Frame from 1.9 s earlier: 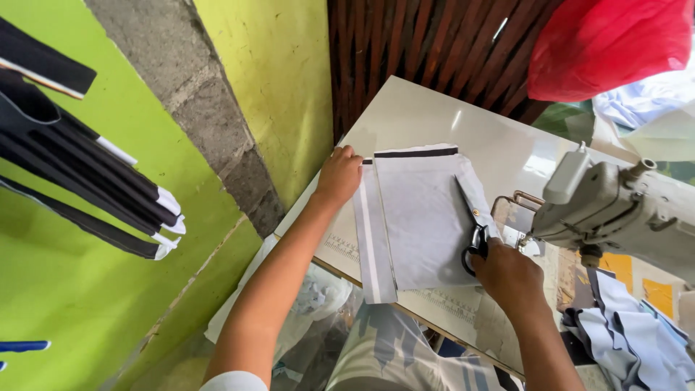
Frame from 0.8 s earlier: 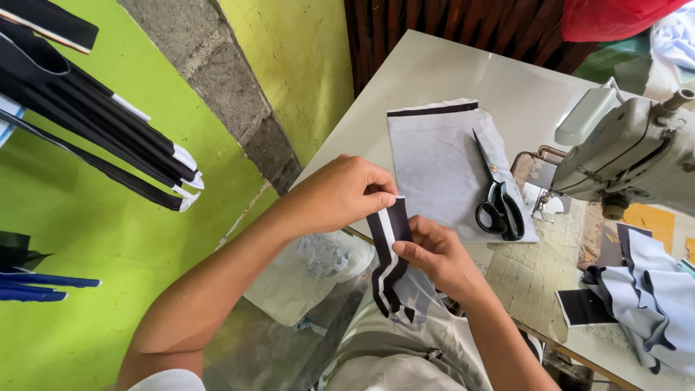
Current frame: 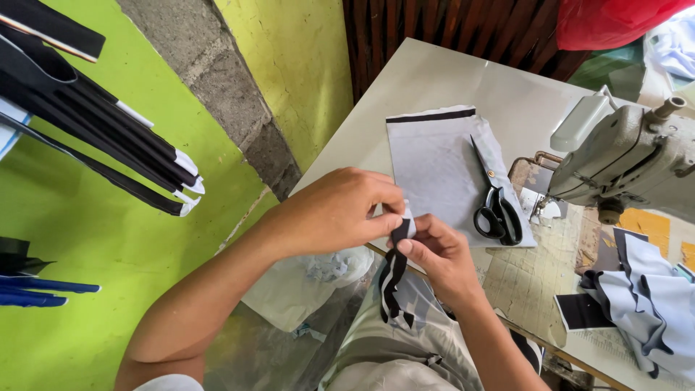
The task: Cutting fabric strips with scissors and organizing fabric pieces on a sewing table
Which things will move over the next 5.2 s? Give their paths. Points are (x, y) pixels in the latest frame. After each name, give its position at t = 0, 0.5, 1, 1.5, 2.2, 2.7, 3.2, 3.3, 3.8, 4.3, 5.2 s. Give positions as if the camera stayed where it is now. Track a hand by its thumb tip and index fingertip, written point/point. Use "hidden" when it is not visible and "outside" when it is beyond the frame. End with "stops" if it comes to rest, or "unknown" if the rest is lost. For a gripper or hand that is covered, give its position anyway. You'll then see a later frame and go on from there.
black and white striped fabric strip: (396, 258) (401, 251) (399, 252) (392, 301) (410, 277) (392, 262) (386, 258) (386, 259) (385, 260) (383, 261) (412, 278)
left hand: (397, 217)/(390, 230) (384, 202)/(396, 197) (374, 196)/(391, 185) (398, 250)/(410, 256) (419, 338)/(415, 336) (363, 208)/(369, 208) (364, 208)/(366, 210) (363, 207)/(366, 210) (356, 214)/(367, 207) (359, 209)/(367, 205) (414, 347)/(417, 338)
right hand: (392, 244)/(395, 237) (395, 247)/(392, 243) (399, 249)/(393, 250) (411, 248)/(410, 243) (426, 247)/(418, 241) (390, 265)/(388, 270) (381, 267)/(381, 274) (382, 267)/(383, 273) (385, 266)/(389, 267) (389, 268)/(390, 268) (424, 245)/(417, 243)

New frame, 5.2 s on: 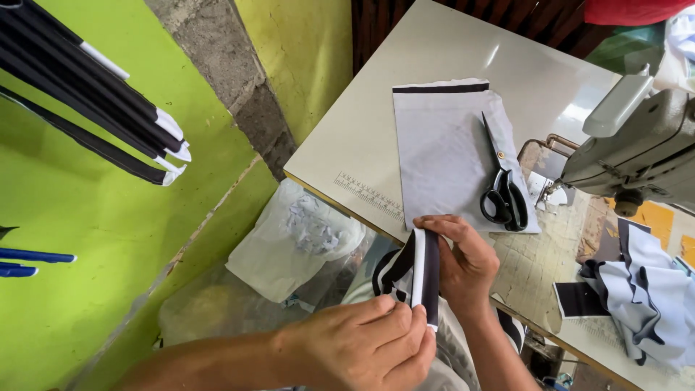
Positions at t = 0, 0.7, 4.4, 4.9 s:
black and white striped fabric strip: (421, 267) (414, 273) hidden (37, 260)
left hand: (426, 346)/(428, 334) (429, 343)/(435, 335) (185, 216)/(210, 229) (408, 218)/(404, 189)
right hand: (432, 230)/(424, 228) (416, 239)/(406, 236) (450, 302)/(439, 282) (491, 202)/(501, 205)

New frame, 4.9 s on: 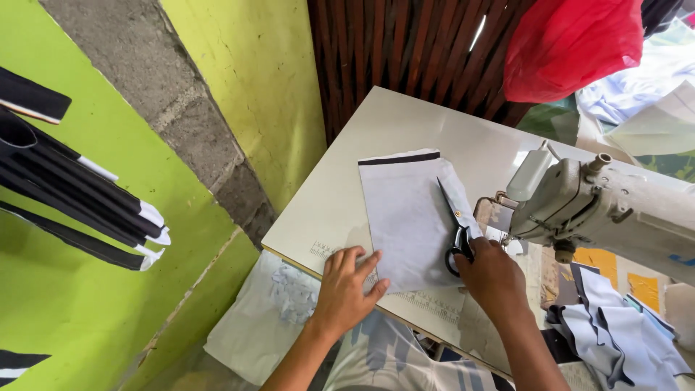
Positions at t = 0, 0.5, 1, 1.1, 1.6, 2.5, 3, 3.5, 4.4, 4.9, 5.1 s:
black-handled scissors: (460, 225) (458, 234) (438, 379) (439, 380) (422, 365) (420, 360) (420, 362) (421, 363) (420, 360) (414, 341) (412, 334)
right hand: (459, 257)/(469, 259) (467, 253)/(461, 265) outside outside outside outside outside outside outside (420, 386)/outside (419, 374)/outside

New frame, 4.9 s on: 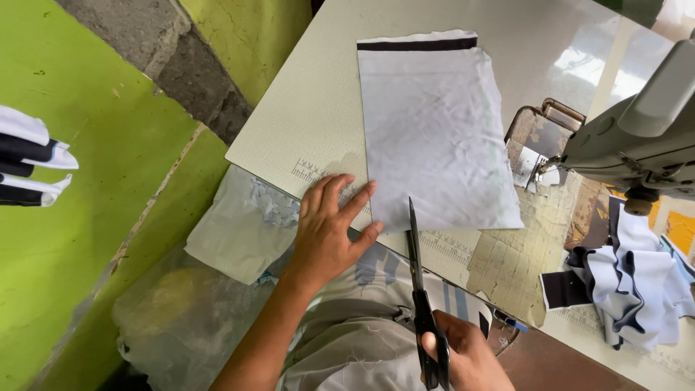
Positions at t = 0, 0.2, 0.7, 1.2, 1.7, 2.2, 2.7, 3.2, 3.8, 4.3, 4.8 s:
black-handled scissors: (419, 289) (420, 284) (420, 284) (419, 264) (418, 259) (416, 237) (416, 221) (413, 217) (412, 198) (411, 175) (410, 165)
right hand: (420, 331)/(429, 349) (422, 323)/(427, 342) (421, 322)/(436, 342) (419, 300)/(436, 321) (415, 293)/(432, 315) (413, 266)/(432, 290) (412, 244)/(427, 274) (408, 236)/(429, 265) (409, 212)/(419, 243) (411, 186)/(422, 221) (410, 179)/(413, 213)

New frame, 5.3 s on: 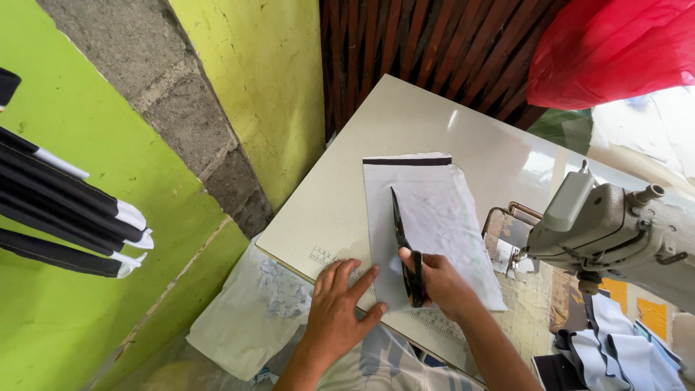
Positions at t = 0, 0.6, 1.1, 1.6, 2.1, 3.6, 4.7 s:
black-handled scissors: (403, 242) (400, 228) (397, 215) (397, 211) (396, 207) outside hidden
pale gray fabric panel with black band: (427, 231) (427, 231) (427, 231) (427, 231) (427, 231) (427, 231) (444, 234)
pale gray fabric strip with black tip: hidden hidden hidden hidden hidden (383, 286) (592, 326)
left hand: (383, 303)/(377, 267) (384, 303)/(378, 266) (383, 303)/(377, 267) (383, 304)/(376, 267) (383, 304)/(377, 267) (392, 294)/(394, 292) (423, 278)/(423, 248)
right hand: (400, 250)/(411, 279) (396, 231)/(411, 262) (394, 219)/(412, 248) (393, 211)/(410, 242) (390, 207)/(413, 234) outside unknown

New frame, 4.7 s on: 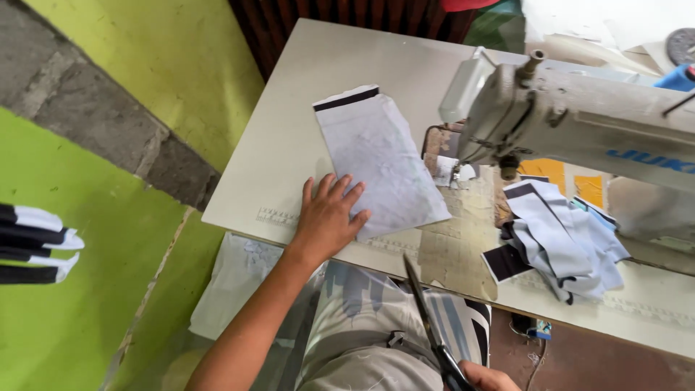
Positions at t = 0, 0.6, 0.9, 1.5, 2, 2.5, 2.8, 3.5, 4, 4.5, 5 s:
black-handled scissors: hidden (404, 327) (393, 313) (392, 313) (393, 314) (396, 316) (393, 314) (384, 288) (375, 272) (375, 268) (365, 247)
pale gray fabric panel with black band: (378, 165) (350, 174) stops
left hand: (368, 212)/(364, 185) (338, 248)/(328, 218) stops

